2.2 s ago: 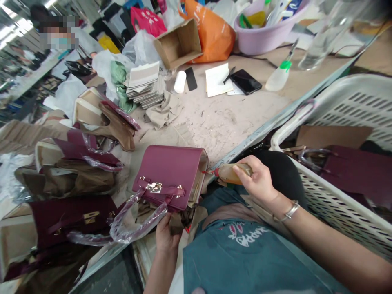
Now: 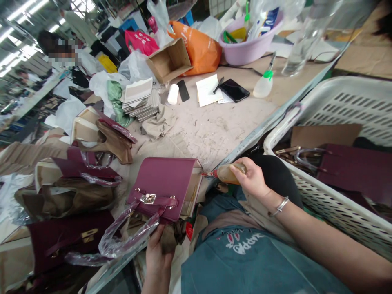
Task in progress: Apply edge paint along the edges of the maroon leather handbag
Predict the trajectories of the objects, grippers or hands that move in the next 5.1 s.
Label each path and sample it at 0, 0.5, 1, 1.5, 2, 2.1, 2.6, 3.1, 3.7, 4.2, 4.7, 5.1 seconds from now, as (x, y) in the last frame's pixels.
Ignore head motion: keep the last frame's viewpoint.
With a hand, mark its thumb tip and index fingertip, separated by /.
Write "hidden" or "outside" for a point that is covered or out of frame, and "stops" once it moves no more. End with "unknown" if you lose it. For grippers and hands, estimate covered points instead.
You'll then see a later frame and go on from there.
maroon leather handbag: (163, 191) (164, 190) (165, 190) (167, 178) (174, 175) (172, 178) (165, 186) (170, 163) (171, 163) (170, 163) (174, 159) (176, 155)
amber squeeze bottle with red nozzle: (229, 173) (226, 177) (228, 172) (226, 177) (236, 180) (237, 180) (227, 179) (223, 180) (223, 176) (226, 166) (227, 168) (229, 165)
left hand: (164, 223)/(161, 223) (162, 223)/(159, 223) (159, 219)/(154, 214) (158, 197)/(155, 191) (165, 196)/(163, 192) (165, 200)/(162, 196) (160, 208)/(157, 203) (166, 159)/(164, 155) (165, 160)/(162, 155) (166, 161)/(162, 156) (169, 153)/(167, 148) (172, 149)/(169, 144)
right hand: (232, 167)/(235, 167) (226, 167)/(230, 170) (230, 168)/(233, 167) (228, 171)/(230, 171) (241, 169)/(242, 174) (241, 170)/(243, 175) (231, 173)/(233, 173) (227, 183)/(224, 180) (229, 179)/(225, 175) (231, 168)/(229, 163) (231, 164)/(232, 163) (233, 162)/(234, 162)

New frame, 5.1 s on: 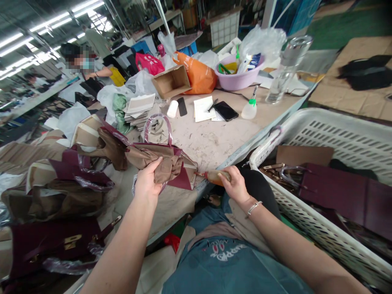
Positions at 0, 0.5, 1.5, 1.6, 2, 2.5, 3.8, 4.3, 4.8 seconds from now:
amber squeeze bottle with red nozzle: (216, 177) (216, 173) (218, 172) (217, 172) (217, 173) (215, 175) (218, 172) (217, 168) (216, 170)
left hand: (164, 160)/(163, 155) (165, 159)/(163, 153) (168, 156)/(167, 150) (167, 157)/(166, 151) (163, 160)/(164, 155) (163, 162)/(164, 155) (172, 154)/(172, 148) (174, 152)/(173, 147) (175, 151)/(172, 146)
right hand: (220, 175)/(221, 175) (219, 172)/(221, 171) (222, 170)/(223, 169) (222, 169)/(223, 168) (222, 169)/(224, 170) (224, 166)/(225, 172) (222, 169)/(224, 169) (220, 165)/(222, 164) (220, 164)/(221, 165)

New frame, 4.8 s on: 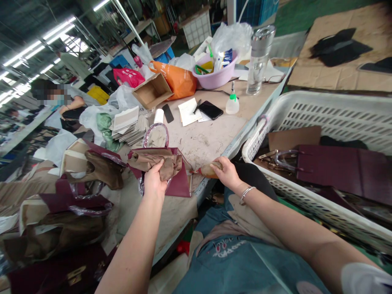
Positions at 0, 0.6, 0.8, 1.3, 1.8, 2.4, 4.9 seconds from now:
maroon leather handbag: (164, 172) (164, 173) (164, 174) (164, 175) (169, 172) (168, 172) (151, 202)
amber squeeze bottle with red nozzle: (209, 171) (209, 172) (209, 172) (209, 168) (208, 171) (209, 163) (221, 142)
left hand: (165, 160)/(162, 156) (165, 161)/(162, 157) (165, 163)/(161, 158) (165, 162)/(163, 157) (165, 156)/(169, 151) (166, 156)/(170, 151) (139, 201)/(141, 193)
right hand: (212, 165)/(214, 165) (211, 165)/(213, 166) (212, 166)/(214, 166) (212, 164)/(214, 163) (209, 170)/(209, 169) (213, 162)/(212, 160) (226, 144)/(227, 143)

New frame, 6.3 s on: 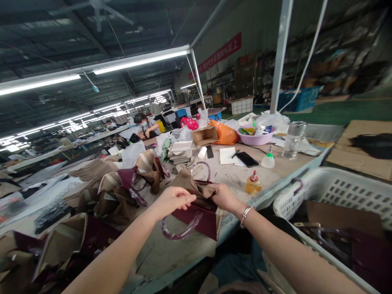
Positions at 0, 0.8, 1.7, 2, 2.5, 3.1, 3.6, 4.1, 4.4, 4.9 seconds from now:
maroon leather handbag: (197, 207) (198, 207) (196, 201) (193, 198) (195, 199) (196, 198) (197, 198) (199, 199) stops
amber squeeze bottle with red nozzle: (254, 185) (254, 185) (253, 184) (251, 181) (244, 192) (235, 196) (235, 194) (235, 196) (237, 197) (239, 196)
left hand: (196, 195)/(193, 198) (195, 191)/(195, 190) (195, 180)/(192, 178) (193, 177)/(189, 177) (195, 173)/(193, 171) (197, 174)/(196, 170) (198, 175)/(197, 171) (199, 177)/(200, 172) stops
right hand: (212, 195)/(205, 197) (227, 192)/(224, 180) (248, 188)/(258, 173) (247, 186)/(250, 177) (247, 196)/(243, 187) (241, 197)/(232, 191) (238, 194)/(232, 189) (241, 196)/(232, 191) (242, 197)/(234, 192) (244, 196)/(237, 193)

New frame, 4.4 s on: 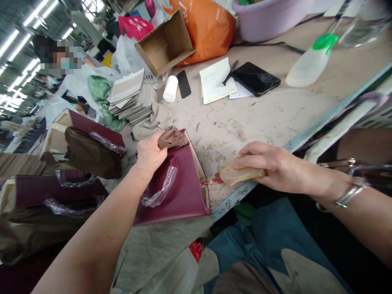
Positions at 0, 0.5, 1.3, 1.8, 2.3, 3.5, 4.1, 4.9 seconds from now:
maroon leather handbag: (173, 181) (176, 181) (177, 181) (176, 180) (177, 181) (178, 184) (179, 186) (178, 191)
amber squeeze bottle with red nozzle: (238, 171) (243, 172) (242, 173) (246, 166) (244, 161) (251, 165) (251, 164) (252, 150)
left hand: (165, 143)/(166, 132) (167, 144)/(169, 132) (168, 143)/(170, 132) (168, 143)/(170, 132) (170, 144)/(172, 133) (173, 145)/(176, 132) (176, 146)/(178, 134) (175, 147)/(178, 136)
right hand: (247, 173)/(231, 169) (254, 172)/(238, 171) (249, 175)/(235, 169) (253, 170)/(240, 164) (250, 165)/(238, 161) (257, 167)/(245, 167) (260, 166)/(247, 167) (261, 154)/(247, 151)

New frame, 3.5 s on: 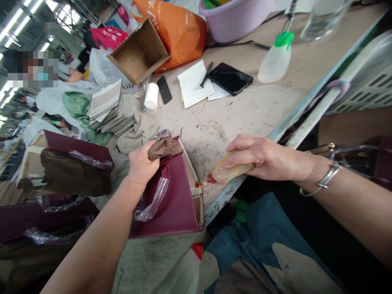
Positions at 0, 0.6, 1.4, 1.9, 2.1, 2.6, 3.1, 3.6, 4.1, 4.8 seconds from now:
maroon leather handbag: (167, 193) (167, 196) (166, 201) (165, 204) (166, 207) (167, 210) (168, 209) (167, 208) (166, 206) (166, 204)
amber squeeze bottle with red nozzle: (229, 167) (228, 166) (226, 153) (230, 156) (229, 143) (235, 162) (232, 148) (230, 146) (237, 151) (243, 141)
left hand: (156, 154)/(158, 141) (159, 155)/(160, 143) (158, 156)/(159, 145) (158, 156)/(160, 146) (160, 156)/(162, 148) (164, 156)/(167, 150) (166, 154)/(167, 149) (166, 153)/(166, 150) (166, 151)/(163, 144) (163, 149)/(162, 142)
right hand: (237, 167)/(225, 169) (238, 167)/(227, 169) (238, 155)/(224, 154) (242, 159)/(227, 158) (241, 146)/(227, 143) (248, 163)/(233, 163) (247, 151)/(228, 149) (247, 149)/(226, 147) (254, 154)/(233, 149) (261, 145)/(239, 138)

